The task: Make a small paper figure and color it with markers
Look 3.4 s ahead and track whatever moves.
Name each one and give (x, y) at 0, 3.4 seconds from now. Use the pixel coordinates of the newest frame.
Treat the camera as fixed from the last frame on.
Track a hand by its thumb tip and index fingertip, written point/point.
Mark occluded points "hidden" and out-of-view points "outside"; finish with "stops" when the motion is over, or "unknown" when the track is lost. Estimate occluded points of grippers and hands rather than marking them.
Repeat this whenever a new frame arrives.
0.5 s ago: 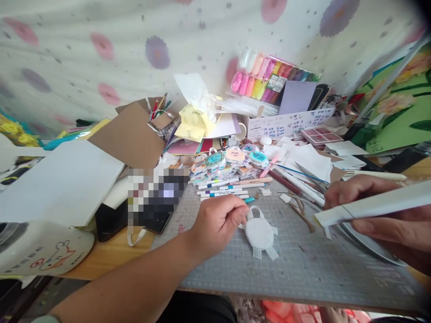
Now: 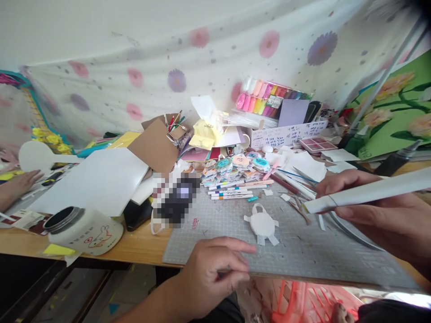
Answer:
thick white marker: (374, 191) (374, 213)
left hand: (246, 273)/(250, 282) (194, 222)/(196, 211)
right hand: (333, 208)/(331, 195) (317, 229)/(318, 217)

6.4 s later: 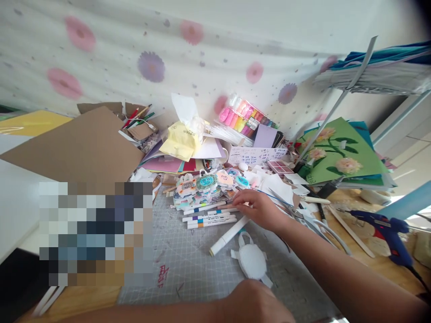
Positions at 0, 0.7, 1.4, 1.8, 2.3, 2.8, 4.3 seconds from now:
thin marker with dark blue band: hidden hidden hidden (203, 218) (210, 209) (273, 217) (344, 277)
left hand: outside outside outside outside outside (264, 249)/(264, 246) (298, 284)/(289, 281)
right hand: (238, 206)/(232, 208) (223, 207)/(220, 207) (214, 216)/(213, 212) (218, 218)/(212, 214) (223, 208)/(220, 209) (283, 220)/(276, 220) (219, 202)/(220, 197)

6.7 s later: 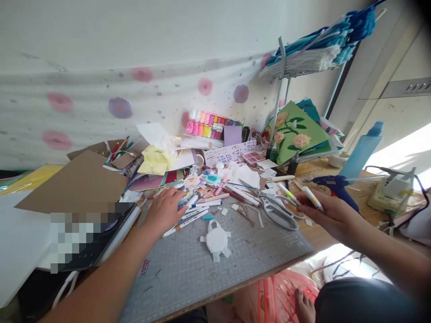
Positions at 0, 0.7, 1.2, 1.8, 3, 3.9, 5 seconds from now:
thin marker with lime band: hidden (265, 215) (253, 216) (238, 217) (263, 190) (227, 204) (235, 221)
thin marker with yellow band: hidden (287, 215) (238, 234) (241, 215) (259, 187) (232, 204) (242, 221)
left hand: (183, 205)/(185, 199) (202, 201)/(202, 200) (231, 236)/(232, 236) (220, 223)/(221, 225) (214, 216)/(215, 221) (216, 244)/(214, 216) (221, 247)/(222, 211)

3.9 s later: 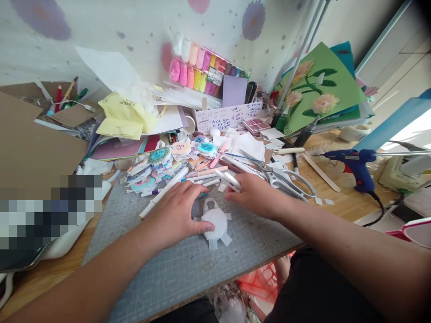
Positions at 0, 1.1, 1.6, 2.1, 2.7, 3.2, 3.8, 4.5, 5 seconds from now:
white paper figure: (215, 223) (222, 232) (222, 229) (216, 212) (206, 197) (213, 220) (213, 220) (216, 213) (218, 215)
thin marker with lime band: (225, 180) (236, 202) (241, 200) (305, 175) outside (283, 188) (234, 189) (245, 178) (241, 185)
thin marker with yellow band: (232, 180) (246, 203) (251, 199) (315, 176) outside (297, 187) (244, 186) (253, 177) (249, 183)
left hand: (211, 226)/(208, 194) (218, 233)/(220, 189) (221, 232)/(212, 223) (218, 214)/(213, 203) (210, 196)/(206, 191) (220, 219)/(203, 210) (215, 212)/(202, 208) (214, 206)/(204, 202) (216, 207)/(206, 203)
right hand: (228, 196)/(232, 200) (232, 228)/(235, 226) (239, 221)/(245, 224) (283, 188)/(291, 195) (425, 146)/outside (248, 205)/(244, 200) (211, 213)/(236, 205) (222, 192)/(232, 198) (224, 193)/(236, 201)

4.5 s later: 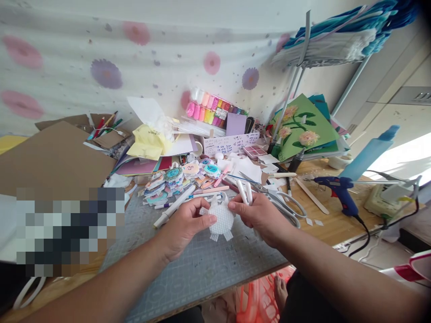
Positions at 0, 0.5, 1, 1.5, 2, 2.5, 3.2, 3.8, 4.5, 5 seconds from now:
white paper figure: (221, 218) (222, 219) (222, 217) (223, 220) (217, 212) (216, 208) (214, 206) (217, 211) stops
thin marker with lime band: (243, 195) (240, 200) (241, 203) (243, 207) (249, 215) (276, 264) (251, 299) (246, 315) (239, 277) (239, 278)
thin marker with yellow band: (249, 194) (246, 199) (247, 203) (249, 207) (257, 217) (286, 263) (258, 298) (251, 312) (247, 277) (247, 279)
left hand: (219, 215)/(211, 214) (220, 216)/(212, 214) (222, 217)/(215, 211) (220, 214)/(214, 213) (214, 207)/(207, 209) (212, 203)/(205, 205) (211, 202)/(205, 204) (215, 207)/(209, 208) stops
right hand: (226, 204)/(233, 211) (227, 205)/(236, 214) (227, 213)/(237, 221) (228, 222)/(237, 224) (256, 232)/(252, 234) (284, 272)/(273, 282) (264, 290)/(240, 291) (254, 302)/(240, 303) (252, 269)/(240, 274) (251, 264)/(243, 272)

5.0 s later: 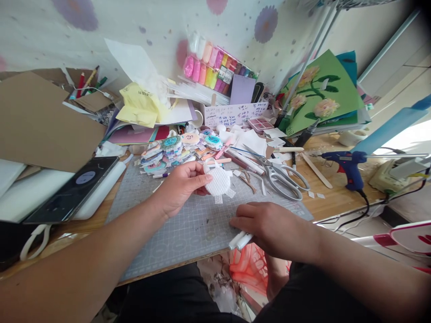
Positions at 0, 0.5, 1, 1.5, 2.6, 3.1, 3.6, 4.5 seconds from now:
white paper figure: (218, 180) (219, 181) (218, 180) (218, 180) (222, 196) (219, 198) (219, 197) (222, 215)
thin marker with lime band: (237, 240) (236, 242) (237, 239) (218, 254) (291, 208) (309, 184) (286, 177) (247, 192)
thin marker with yellow band: (245, 240) (244, 241) (245, 240) (225, 255) (302, 209) (318, 183) (294, 178) (243, 184)
left hand: (216, 176)/(210, 177) (216, 177)/(209, 178) (215, 176)/(208, 177) (214, 175)/(208, 175) (221, 190)/(213, 189) (224, 190)/(214, 190) (224, 189)/(214, 191) (236, 207)/(231, 198)
right hand: (249, 229)/(241, 235) (246, 228)/(236, 233) (249, 228)/(241, 235) (226, 238)/(209, 235) (287, 226)/(294, 228) (291, 218)/(298, 209) (281, 186)/(277, 193) (237, 173)/(233, 179)

